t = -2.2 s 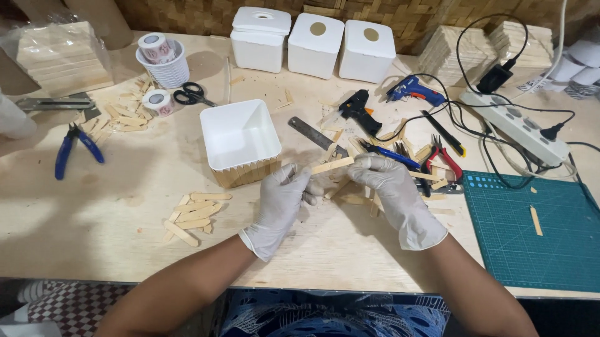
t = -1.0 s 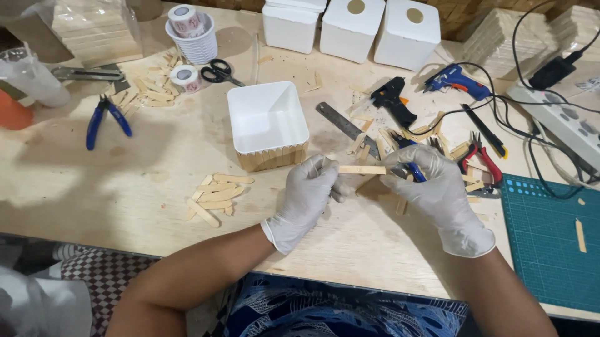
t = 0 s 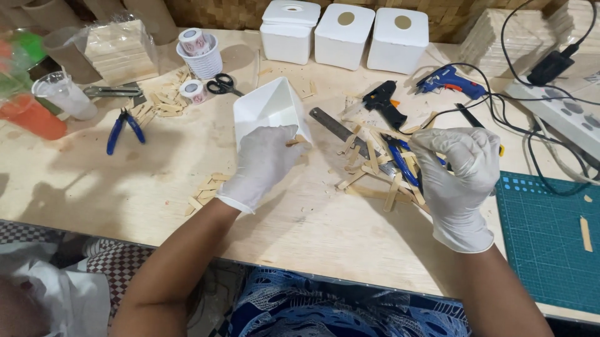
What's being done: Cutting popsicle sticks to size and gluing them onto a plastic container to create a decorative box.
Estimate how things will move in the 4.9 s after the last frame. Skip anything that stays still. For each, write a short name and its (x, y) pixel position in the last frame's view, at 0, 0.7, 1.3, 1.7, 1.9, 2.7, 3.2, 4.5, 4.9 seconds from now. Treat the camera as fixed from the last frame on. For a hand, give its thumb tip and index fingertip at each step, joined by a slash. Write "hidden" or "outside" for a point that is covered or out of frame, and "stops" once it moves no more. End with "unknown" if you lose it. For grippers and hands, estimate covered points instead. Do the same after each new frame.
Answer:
white plastic container clad with popsicle sticks: (271, 117) (304, 122) (291, 117) (297, 122) (296, 120) (304, 122) (308, 127) stops
wooden popsicle stick: (401, 138) (348, 150) (310, 152) (330, 129) (317, 143) (312, 153) (318, 157) (312, 161) (312, 163)
left hand: (304, 146)/(293, 151) (320, 167)/(318, 157) (307, 152)/(310, 136) (307, 151)/(311, 137) (313, 153)/(317, 143) (316, 158)/(317, 143) (306, 156)/(314, 154) (310, 156)/(316, 145) (312, 156)/(317, 155)
right hand: (418, 129)/(421, 144) (367, 157)/(373, 149) (326, 145)/(330, 141) (363, 133)/(366, 128) (333, 149)/(337, 140) (331, 156)/(338, 145) (332, 157)/(340, 148) (317, 157)/(328, 146) (316, 163)/(334, 149)

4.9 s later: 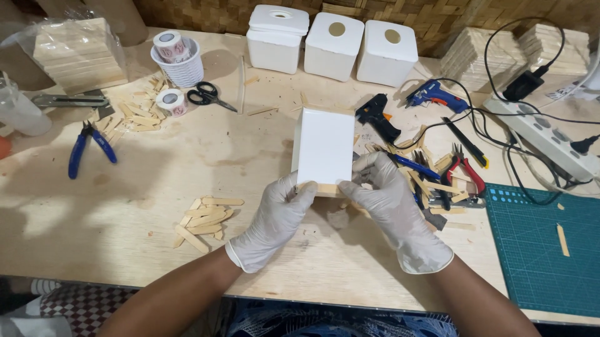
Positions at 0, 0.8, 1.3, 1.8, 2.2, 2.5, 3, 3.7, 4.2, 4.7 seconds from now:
white plastic container clad with popsicle sticks: (324, 151) (318, 160) (297, 151) (305, 154) (290, 141) (285, 142) (278, 134) (288, 139) (286, 144) (287, 146)
wooden popsicle stick: (324, 188) (323, 198) (316, 179) (311, 169) (300, 142) (290, 141) (306, 158) (310, 172) (315, 188) (315, 187)
blue-handled flush cutters: (409, 165) (409, 165) (409, 165) (409, 165) (409, 165) (409, 165) (368, 158) (370, 189) (356, 200) (346, 198)
left hand: (324, 180)/(328, 178) (334, 203)/(327, 207) (326, 172)/(310, 169) (310, 152)/(309, 151) (301, 134)/(293, 135) (290, 135)/(295, 132) (304, 162)/(301, 140) (312, 178)/(307, 150) (323, 194)/(313, 168) (326, 193)/(318, 170)
right hand: (329, 188)/(347, 172) (328, 193)/(350, 173) (385, 145)/(382, 143) (397, 181)/(420, 160) (396, 199)/(418, 169) (398, 191)/(418, 165) (401, 163)/(366, 163) (364, 200)/(357, 196) (348, 212)/(354, 183) (341, 212)/(348, 190)

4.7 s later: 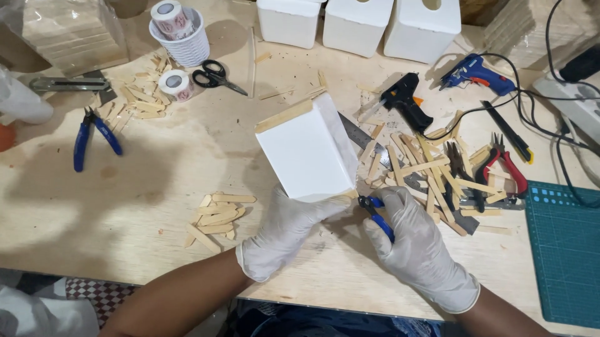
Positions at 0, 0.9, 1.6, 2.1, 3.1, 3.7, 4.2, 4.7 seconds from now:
white plastic container clad with popsicle sticks: (307, 148) (307, 150) (303, 149) (299, 150) (295, 148) stops
left hand: (351, 206)/(341, 175) (350, 209)/(337, 174) (351, 210)/(338, 175) (347, 211)/(332, 176) (341, 209)/(325, 177) stops
right hand: (367, 222)/(374, 194) (368, 221)/(373, 201) (368, 224)/(376, 206) (368, 222)/(362, 195) (368, 223)/(364, 197) (369, 224)/(371, 205) (371, 224)/(374, 209) (368, 220)/(376, 210)

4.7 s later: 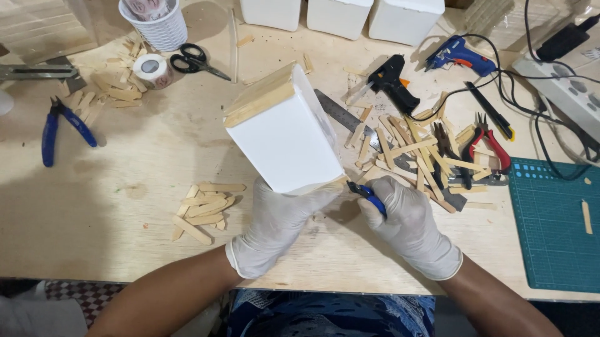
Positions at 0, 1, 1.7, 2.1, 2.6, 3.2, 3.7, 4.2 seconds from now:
right hand: (362, 201)/(368, 191) (362, 200)/(360, 178) (363, 198)/(363, 179) (363, 200)/(365, 180) (365, 200)/(366, 178) (363, 205)/(365, 183) (364, 202)/(358, 184) (365, 205)/(363, 183)

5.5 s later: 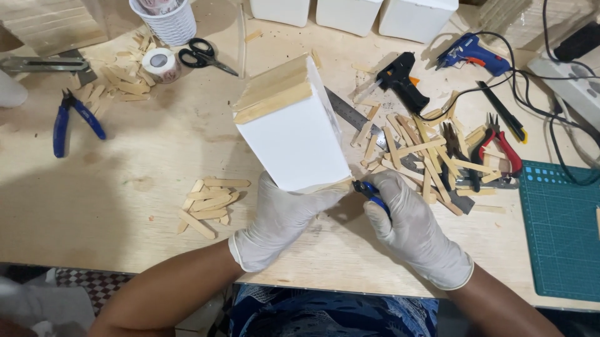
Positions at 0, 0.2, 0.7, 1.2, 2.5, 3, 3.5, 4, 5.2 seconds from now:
blue-handled flush cutters: (372, 195) (374, 194) (373, 200) (366, 197) (373, 197) (374, 197) (373, 198) (376, 195) (384, 184)
left hand: (341, 197)/(325, 154) (342, 198)/(325, 155) (345, 202)/(326, 161) (345, 193)/(327, 152) (344, 196)/(326, 157) (345, 197)/(330, 159) (346, 197)/(330, 163) (346, 196)/(333, 164) (350, 197)/(329, 159)
right hand: (364, 202)/(363, 180) (365, 203)/(368, 181) (365, 204)/(372, 193) (364, 202)/(358, 172) (362, 202)/(360, 176) (364, 203)/(363, 181) (364, 203)/(364, 185) (365, 201)/(359, 177) (378, 187)/(371, 183)

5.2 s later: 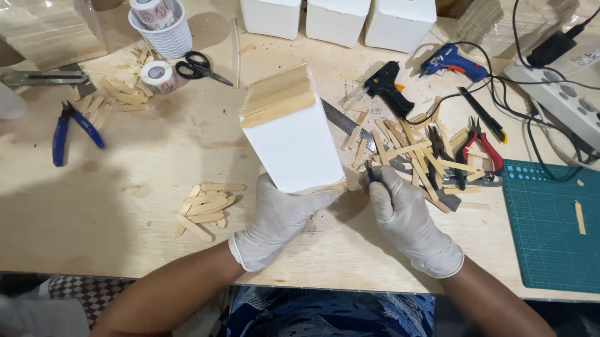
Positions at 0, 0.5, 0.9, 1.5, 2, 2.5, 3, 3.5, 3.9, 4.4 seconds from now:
white plastic container clad with popsicle sticks: (292, 129) (290, 125) (293, 124) (297, 122) (307, 126) (280, 112) (307, 138) (329, 186) (338, 157) (288, 124)
wooden popsicle stick: (323, 188) (321, 185) (322, 187) (320, 188) (321, 193) (309, 158) (309, 159) (337, 198) (340, 201) hidden
blue-handled flush cutters: (371, 175) (371, 189) (374, 187) (373, 185) (370, 190) (399, 181) (421, 276) stops
left hand: (343, 194)/(322, 160) (335, 191)/(318, 156) (333, 193)/(316, 162) (337, 185)/(315, 157) (349, 187)/(315, 148) (326, 165)/(302, 133) (295, 127)/(304, 123) (349, 178)/(347, 165) (334, 200)/(334, 195) (298, 179)/(289, 165)
right hand: (369, 186)/(363, 183) (357, 200)/(366, 176) (357, 199)/(361, 175) (350, 201)/(359, 174) (355, 198)/(365, 192) (374, 184)/(392, 158) (370, 191)/(378, 167) (359, 205)/(362, 186) (350, 216)/(355, 196) (390, 175)/(393, 159)

